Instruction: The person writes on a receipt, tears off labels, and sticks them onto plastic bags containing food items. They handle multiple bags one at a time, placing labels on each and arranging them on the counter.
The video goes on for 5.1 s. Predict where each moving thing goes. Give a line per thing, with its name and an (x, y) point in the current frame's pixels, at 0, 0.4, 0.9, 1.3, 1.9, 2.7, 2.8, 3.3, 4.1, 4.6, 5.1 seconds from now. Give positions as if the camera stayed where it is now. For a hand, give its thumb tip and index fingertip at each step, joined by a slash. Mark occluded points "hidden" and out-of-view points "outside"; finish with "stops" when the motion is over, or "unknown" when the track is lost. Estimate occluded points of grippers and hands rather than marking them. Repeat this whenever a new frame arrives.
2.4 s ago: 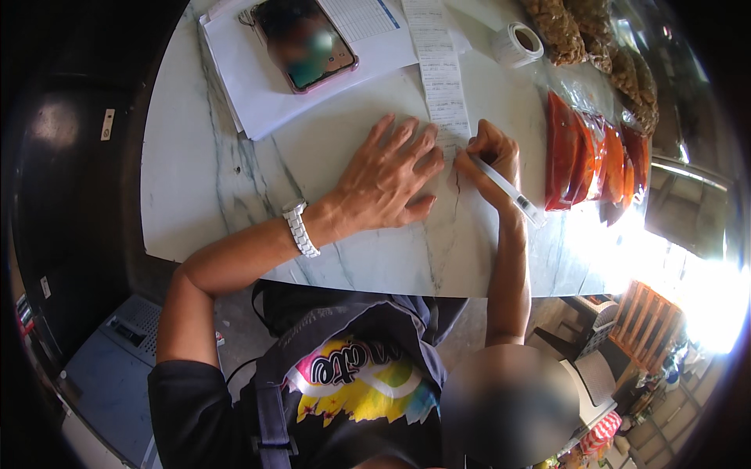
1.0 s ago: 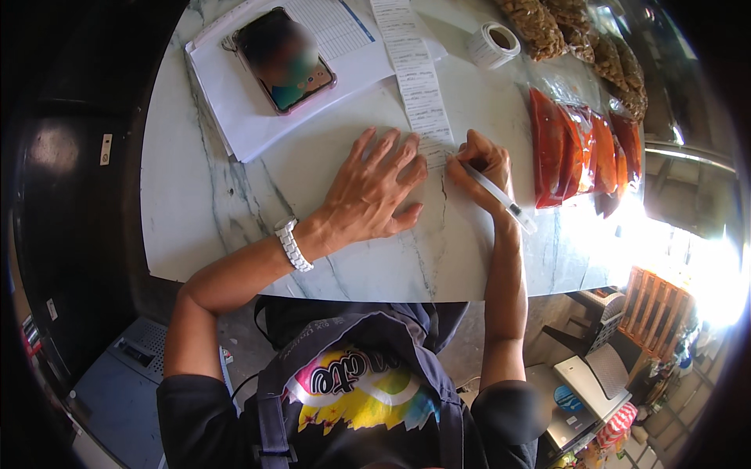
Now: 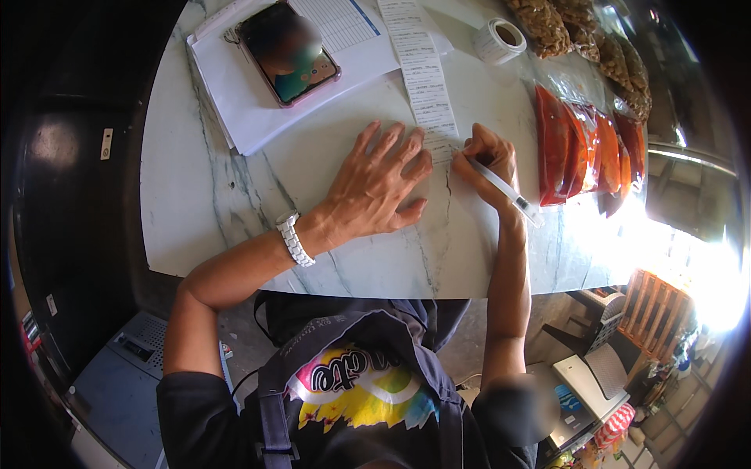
white pen: (501, 186) (500, 184) (501, 186) (501, 185) (501, 181) (503, 180) (503, 181) (527, 172) (489, 197) stops
right hand: (458, 154)/(479, 162) (458, 154)/(480, 161) (460, 154)/(482, 159) (461, 152)/(482, 158) (462, 153)/(484, 158) (463, 153)/(486, 157) (462, 153)/(486, 157) (488, 143)/(502, 150) (443, 163)/(466, 167) stops

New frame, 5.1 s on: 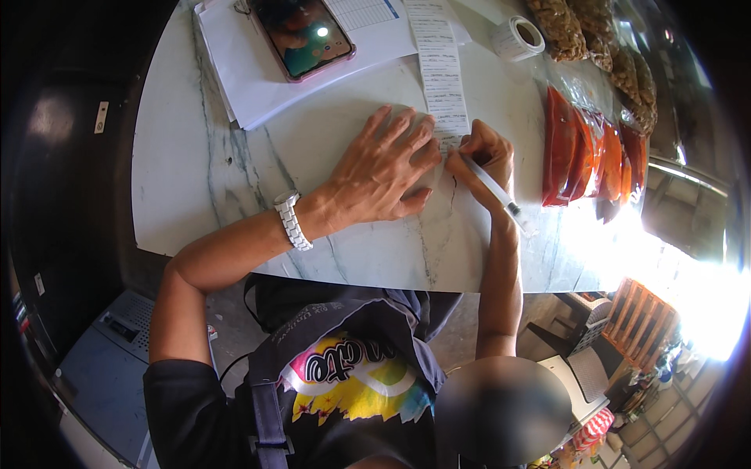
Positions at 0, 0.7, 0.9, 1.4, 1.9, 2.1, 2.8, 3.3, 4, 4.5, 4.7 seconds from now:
white pen: (494, 189) (545, 168) (574, 154) (490, 107) stops
long white strip of labels: (441, 67) (441, 67) (441, 67) (441, 67) (441, 67) (435, 34) (401, 115) (396, 114) (421, 121) (174, 218) (62, 254)
left hand: (423, 190)/(432, 146) (420, 186)/(428, 146) (422, 180)/(427, 142) (422, 174)/(424, 143) (420, 181)/(417, 147) (420, 179)/(419, 146) (382, 262)/(391, 247) (390, 277)/(387, 258) (411, 271)/(410, 256) (52, 198)/(87, 145) unknown
right hand: (450, 153)/(474, 159) (512, 124)/(520, 139) (560, 122)/(543, 146) (525, 114)/(521, 124) (467, 78)/(472, 73) (462, 70)/(474, 67) (432, 167)/(448, 142) (383, 109)/(412, 95) (438, 60)/(434, 68) (136, 147)/(169, 170) (53, 254)/(81, 259)

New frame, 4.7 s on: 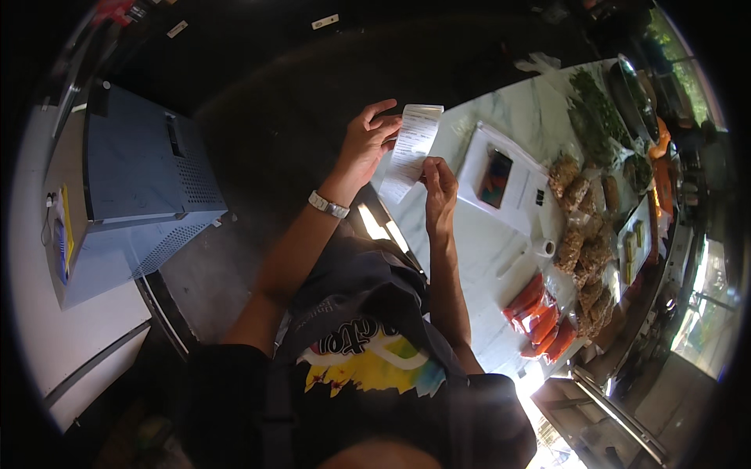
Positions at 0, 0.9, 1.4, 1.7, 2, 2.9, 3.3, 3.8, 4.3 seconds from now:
long white strip of labels: (412, 150) (349, 6) outside outside (467, 16) (554, 109) (542, 108) (540, 120) (538, 120)
small white label sticker: hidden hidden hidden hidden hidden (558, 121) (582, 161) (571, 159) (569, 158)
left hand: (398, 119)/(396, 105) (336, 8)/outside outside outside (479, 22)/(486, 26) (556, 109)/(557, 114) (546, 104)/(545, 107) (544, 117)/(542, 120) (541, 116)/(540, 119)
right hand: (430, 159)/(417, 166) (364, 9)/outside outside (446, 4)/(451, 1) (484, 32)/(488, 33) (554, 125)/(555, 126) (581, 166)/(584, 167) (568, 167)/(571, 163) (572, 163)/(574, 162)

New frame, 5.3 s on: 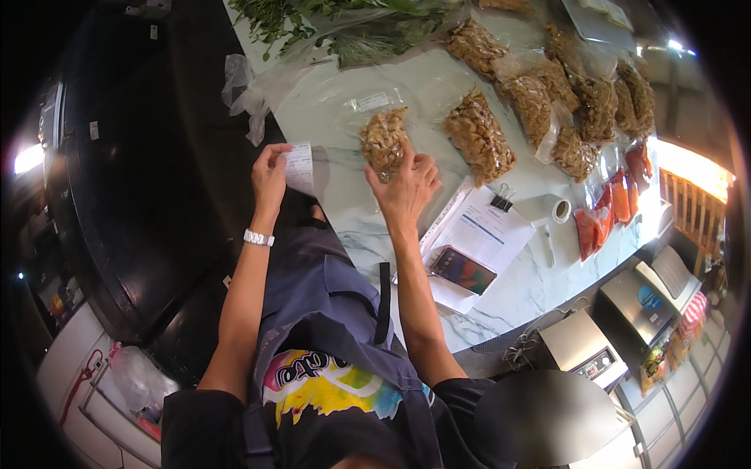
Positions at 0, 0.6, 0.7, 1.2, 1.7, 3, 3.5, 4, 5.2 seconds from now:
long white strip of labels: (299, 168) (320, 168) (320, 168) (330, 167) (275, 156) (368, 185) (356, 167) (409, 153) (408, 152)
clear bag of brown food pieces: (384, 141) (392, 153) (393, 153) (391, 153) (385, 148) (390, 128) stops
small white label sticker: (372, 102) (375, 102) (374, 101) (375, 101) (390, 94) hidden hidden hidden hidden
small white label sticker: hidden hidden hidden hidden hidden (388, 170) (467, 148) (456, 82) hidden
left hand: (283, 157)/(291, 150) (307, 155)/(315, 149) (306, 157)/(314, 150) (317, 153)/(325, 145) (255, 157)/(254, 136) (381, 153)/(384, 124) (366, 124)/(369, 102) (437, 119)/(424, 103) (432, 104)/(429, 105)
right hand: (373, 169)/(407, 144) (389, 89)/(409, 86) (388, 94)/(407, 88) (387, 93)/(410, 85) (363, 188)/(417, 152) (393, 177)/(400, 173) (475, 155)/(482, 150) (466, 72)/(467, 71) (456, 74)/(452, 68)

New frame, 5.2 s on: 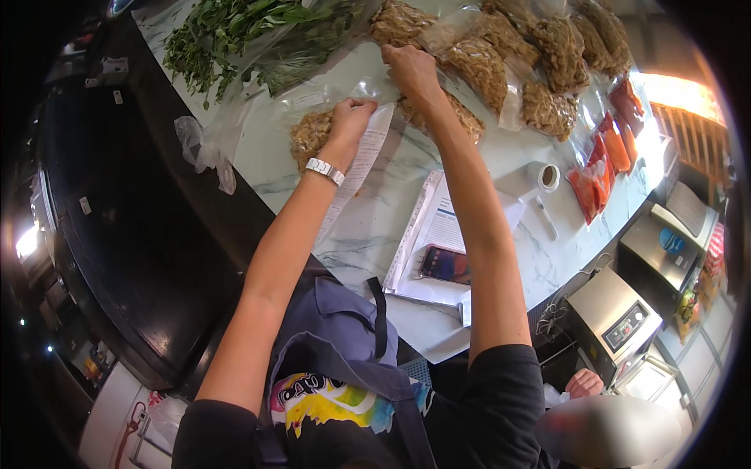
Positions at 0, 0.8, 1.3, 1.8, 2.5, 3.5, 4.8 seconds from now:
long white strip of labels: (365, 158) (354, 166) (318, 189) (314, 208) (304, 177) (314, 164) (289, 224)
clear bag of brown food pieces: (310, 137) (310, 137) (310, 137) (310, 137) (324, 174) stops
clear bag of brown food pieces: (452, 116) (452, 116) (452, 116) (427, 105) (380, 151) (372, 148) (328, 139)
small white label sticker: hidden hidden (385, 79) (384, 73) hidden hidden (299, 89)
left hand: (375, 102)/(374, 104) (371, 98)/(369, 100) (323, 143)/(317, 132) (312, 189)/(304, 156) (314, 138)/(333, 92) (327, 122)/(335, 98) (283, 201)/(277, 167)
right hand: (394, 62)/(388, 58) (389, 79)/(393, 58) (469, 200)/(486, 182) (420, 135)/(444, 93) (352, 110)/(363, 95) (374, 100)/(384, 80) (514, 122)/(520, 119)

